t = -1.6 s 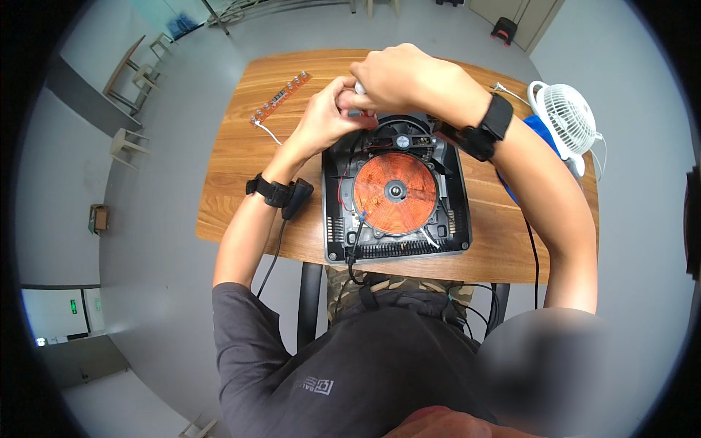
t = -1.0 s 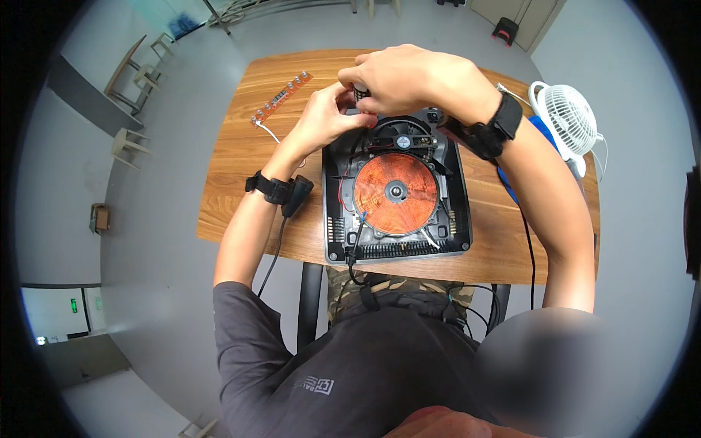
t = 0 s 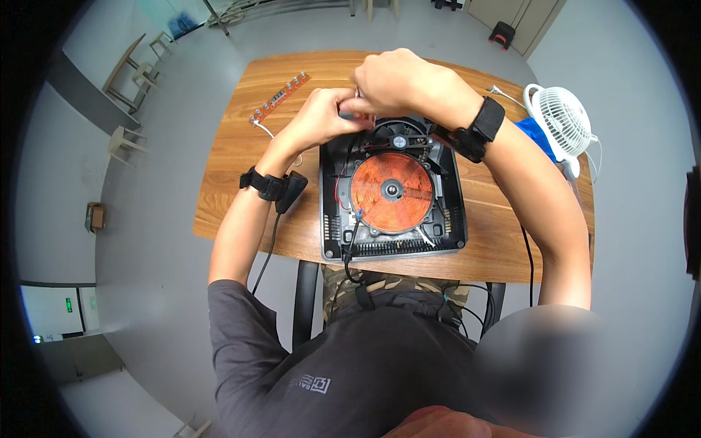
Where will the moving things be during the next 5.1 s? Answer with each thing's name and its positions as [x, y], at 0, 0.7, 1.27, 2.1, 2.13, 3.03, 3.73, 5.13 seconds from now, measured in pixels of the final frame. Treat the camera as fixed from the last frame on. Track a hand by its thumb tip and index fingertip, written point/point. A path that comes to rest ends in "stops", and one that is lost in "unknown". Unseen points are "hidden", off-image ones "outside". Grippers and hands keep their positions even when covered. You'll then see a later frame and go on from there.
red and white screwdriver: [360, 104] [357, 101] [360, 102] [432, 115] [446, 146] [472, 171] stops
orange circuit board strip with white cable: [278, 96] [278, 96] [278, 96] [278, 96] [278, 96] [278, 96] [284, 91] [350, 89]
left hand: [369, 126]/[365, 112] [369, 126]/[364, 107] [371, 122]/[366, 110] [414, 120]/[423, 108] [418, 126]/[428, 114] [289, 133]/[284, 132] [265, 119]/[260, 107] [320, 103]/[327, 86]
right hand: [351, 107]/[371, 89] [361, 108]/[358, 91] [354, 105]/[379, 92] [414, 127]/[427, 124] [419, 132]/[432, 130] [463, 180]/[475, 172] [460, 184]/[475, 179] [458, 184]/[473, 180]

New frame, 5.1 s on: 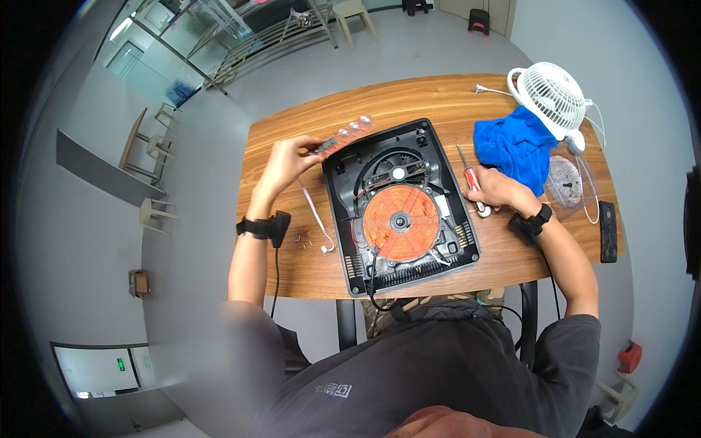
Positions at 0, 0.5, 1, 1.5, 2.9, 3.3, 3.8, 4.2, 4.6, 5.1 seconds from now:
orange circuit board strip with white cable: [336, 140] [385, 142] [387, 142] [387, 141] [375, 144] [376, 143] [375, 144] [374, 146] stops
left hand: [318, 156]/[320, 139] [370, 153]/[370, 138] [369, 156]/[369, 142] [371, 157]/[371, 142] [341, 172]/[336, 155] [340, 171]/[335, 154] [340, 173]/[335, 157] [337, 180]/[335, 172] [341, 199]/[342, 187] [346, 220]/[345, 208]
right hand: [465, 195]/[479, 186] [463, 179]/[485, 184] [447, 139]/[446, 128] [425, 141]/[419, 128] stops

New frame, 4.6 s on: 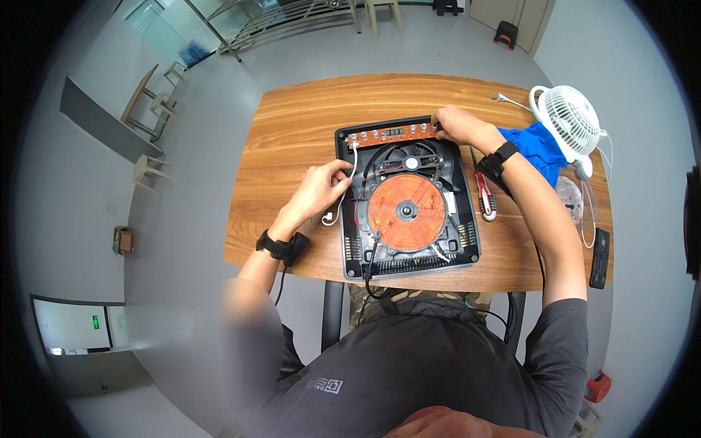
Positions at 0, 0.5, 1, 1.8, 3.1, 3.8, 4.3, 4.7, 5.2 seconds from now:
left hand: [347, 180]/[349, 169] [349, 202]/[349, 191] [354, 206]/[348, 205] [359, 208]/[351, 209] [358, 228]/[357, 222] [363, 222]/[360, 220] stops

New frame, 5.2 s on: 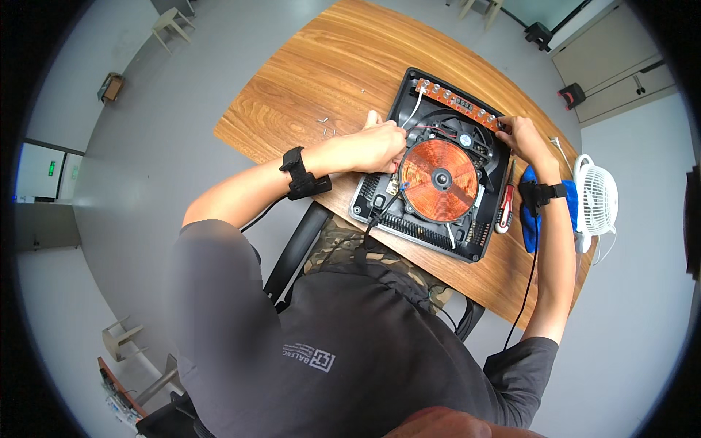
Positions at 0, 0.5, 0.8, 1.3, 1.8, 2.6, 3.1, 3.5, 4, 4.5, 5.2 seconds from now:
red and white screwdriver: [507, 200] [507, 200] [507, 200] [507, 200] [507, 200] [507, 200] [507, 200] [505, 197] [511, 193] [534, 153] [517, 156]
left hand: [389, 170]/[388, 164] [387, 174]/[387, 165] [396, 129]/[401, 124] [407, 95]/[419, 90] [400, 92]/[417, 88] [333, 99]/[336, 94] [357, 90]/[356, 85] [358, 90]/[359, 87] [360, 85]/[360, 83] [446, 112]/[440, 106] [447, 134]/[441, 123]
right hand: [499, 136]/[501, 123] [498, 136]/[500, 125] [497, 136]/[498, 124] [495, 135]/[496, 121] [496, 135]/[495, 122] [497, 140]/[500, 119] [516, 184]/[525, 188] [493, 201]/[506, 205] [501, 202]/[508, 203] [533, 168]/[535, 154] [516, 168]/[518, 153]

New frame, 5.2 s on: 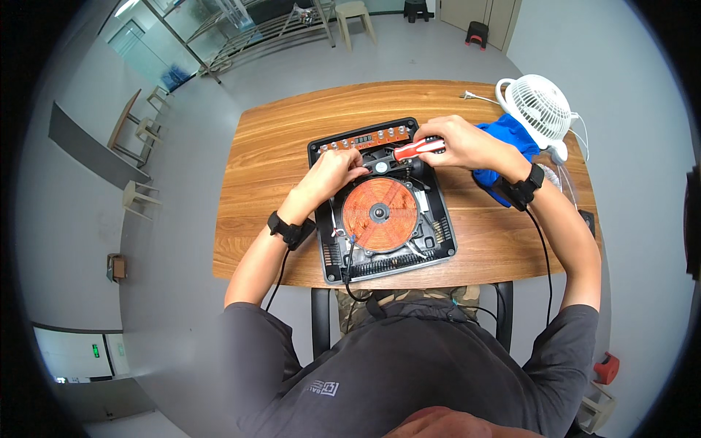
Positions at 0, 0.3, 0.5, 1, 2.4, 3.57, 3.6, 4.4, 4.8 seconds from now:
red and white screwdriver: [409, 151] [410, 151] [411, 150] [411, 151] [431, 109] [419, 109] [418, 110] [408, 106] [404, 105]
orange circuit board strip with white cable: [364, 140] [364, 140] [364, 140] [364, 140] [378, 138] stops
left hand: [365, 172]/[356, 167] [367, 170]/[357, 166] [365, 169]/[356, 165] [365, 169]/[355, 165] [378, 143]/[385, 134] stops
right hand: [425, 156]/[421, 142] [428, 156]/[424, 143] [428, 155]/[425, 142] [428, 157]/[425, 143] [437, 107]/[444, 96] [425, 109]/[429, 96] [423, 109]/[426, 96] [396, 97]/[406, 82] [382, 83]/[404, 86]

